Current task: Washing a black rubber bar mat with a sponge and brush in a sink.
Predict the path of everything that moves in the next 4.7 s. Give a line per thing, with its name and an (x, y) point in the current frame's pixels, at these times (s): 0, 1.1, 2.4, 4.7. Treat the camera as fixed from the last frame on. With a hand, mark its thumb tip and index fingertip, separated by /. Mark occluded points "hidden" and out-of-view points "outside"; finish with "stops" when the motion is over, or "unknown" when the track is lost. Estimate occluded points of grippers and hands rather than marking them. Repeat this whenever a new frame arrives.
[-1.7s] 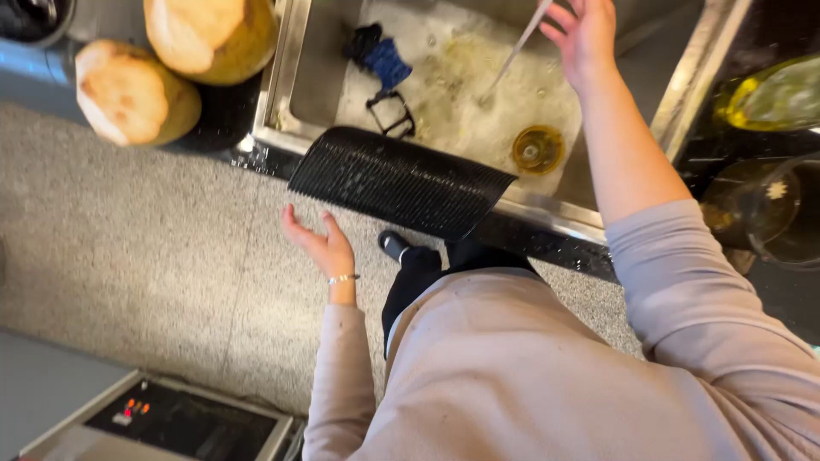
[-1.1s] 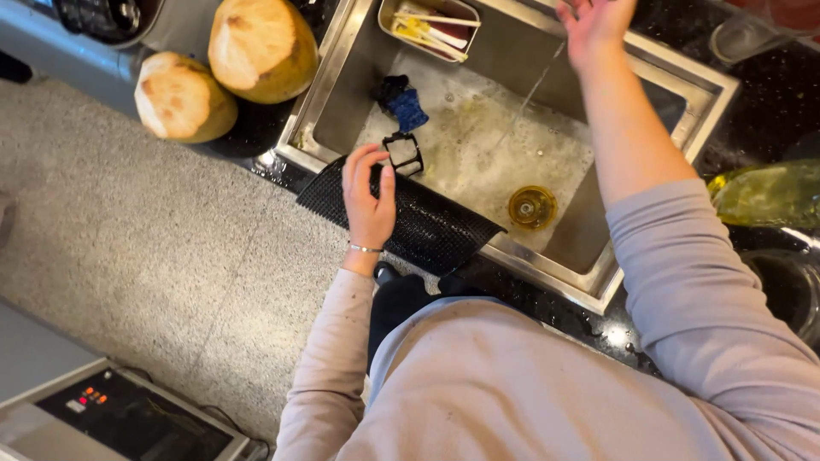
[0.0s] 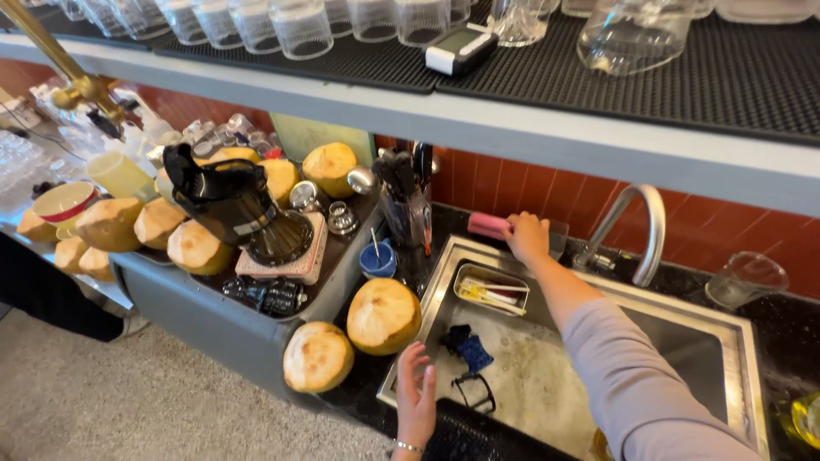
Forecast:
black rubber bar mat: (471, 438) (438, 382) (416, 376) (405, 394)
pink scrub brush: (491, 227) (470, 338) (408, 336) hidden
left hand: (432, 368)/(422, 347) (428, 418)/(427, 409) (416, 405)/(423, 426) (357, 383)/(360, 388)
right hand: (500, 231)/(507, 227) (475, 358)/(474, 326) (416, 360)/(409, 330) unknown

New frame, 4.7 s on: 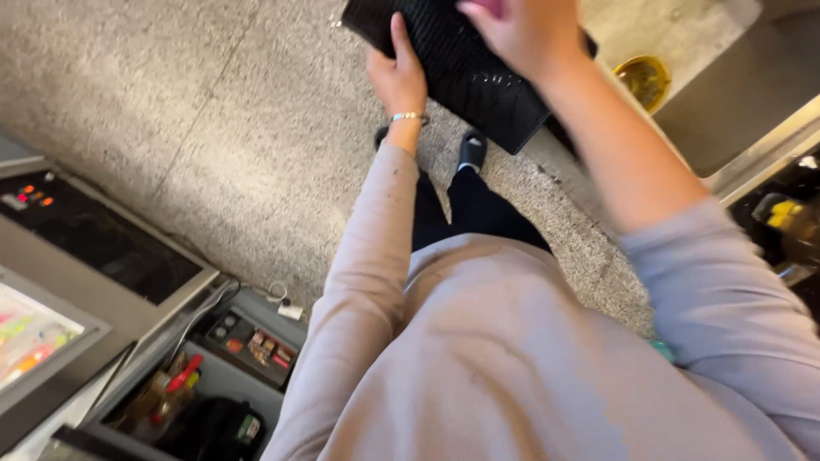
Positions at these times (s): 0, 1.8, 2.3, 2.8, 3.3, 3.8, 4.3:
black rubber bar mat: (468, 54) (546, 6) (547, 11) (548, 3) (543, 6) (551, 28) (542, 16)
left hand: (403, 23)/(403, 28) (569, 30)/outside (578, 36)/outside (588, 26)/outside (590, 50)/outside (570, 38)/outside (545, 34)/(519, 45)

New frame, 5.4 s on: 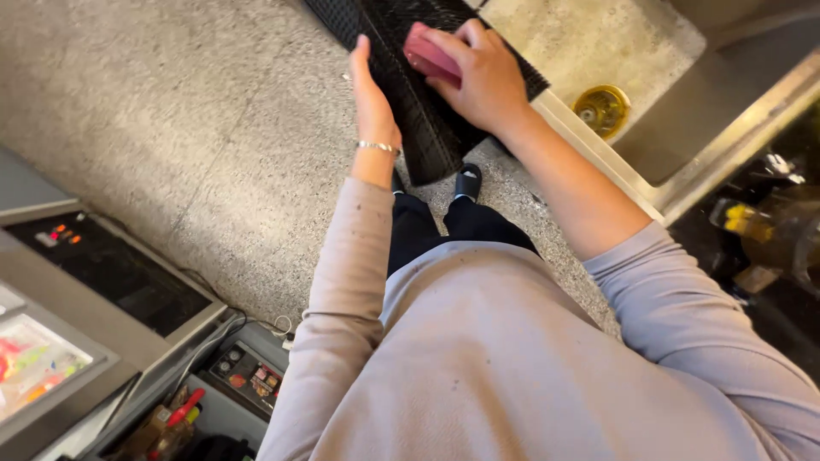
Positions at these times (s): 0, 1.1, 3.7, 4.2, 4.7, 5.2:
black rubber bar mat: (416, 70) (383, 83) (371, 89) (344, 99) (344, 100) (350, 93)
pink scrub brush: (436, 55) (468, 27) (396, 62) (462, 26) hidden hidden
left hand: (364, 43)/(371, 35) (349, 114)/(350, 115) (359, 86)/(352, 84) (311, 123)/(300, 124) (309, 114)/(291, 105) (316, 112)/(302, 102)
right hand: (431, 86)/(426, 37) (461, 50)/outside (405, 90)/(403, 50) (442, 26)/(452, 21) unknown

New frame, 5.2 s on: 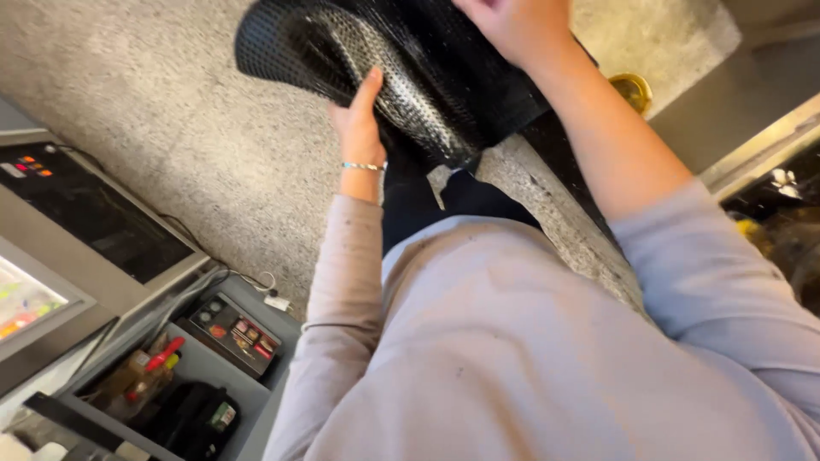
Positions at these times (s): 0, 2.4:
black rubber bar mat: (410, 58) (453, 65)
left hand: (371, 74)/(353, 59) (428, 30)/(370, 23)

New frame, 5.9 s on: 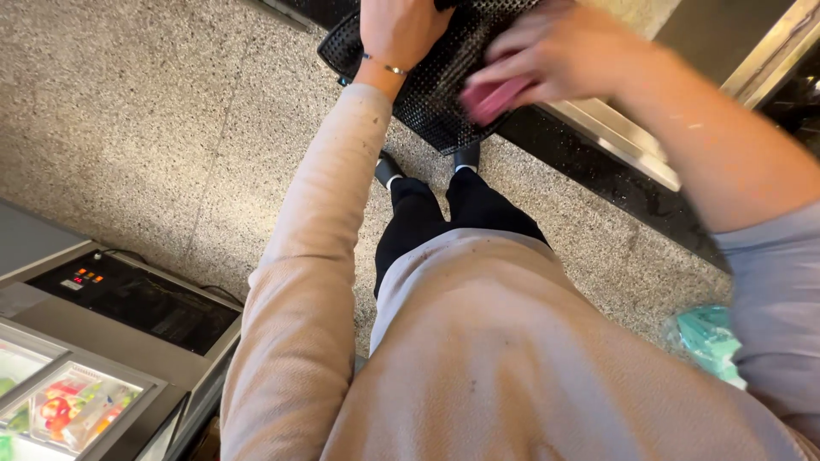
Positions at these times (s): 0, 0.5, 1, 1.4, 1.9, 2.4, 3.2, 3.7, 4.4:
black rubber bar mat: hidden (440, 47) outside outside outside outside outside outside outside
pink scrub brush: (497, 93) (526, 34) outside outside outside hidden hidden hidden hidden
right hand: (526, 106)/(478, 83) (529, 77)/(491, 31) outside outside outside outside outside outside outside

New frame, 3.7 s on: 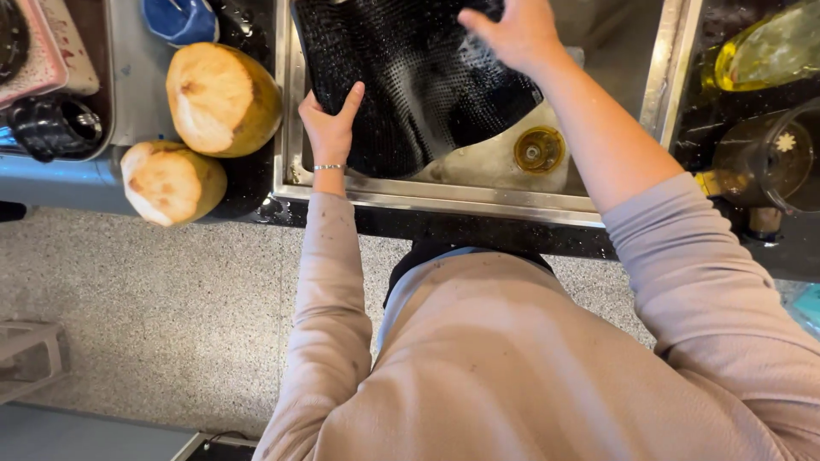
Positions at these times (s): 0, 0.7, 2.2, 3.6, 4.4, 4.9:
black rubber bar mat: (413, 77) (561, 35) (484, 74) (499, 75) (456, 60) (492, 63)
left hand: (360, 88)/(349, 87) outside outside (515, 1)/outside (370, 9)/(388, 19) (450, 39)/(458, 36)
right hand: (475, 15)/outside (656, 25)/(646, 8) outside/(638, 5) (526, 38)/(529, 15) outside (566, 5)/(547, 9)

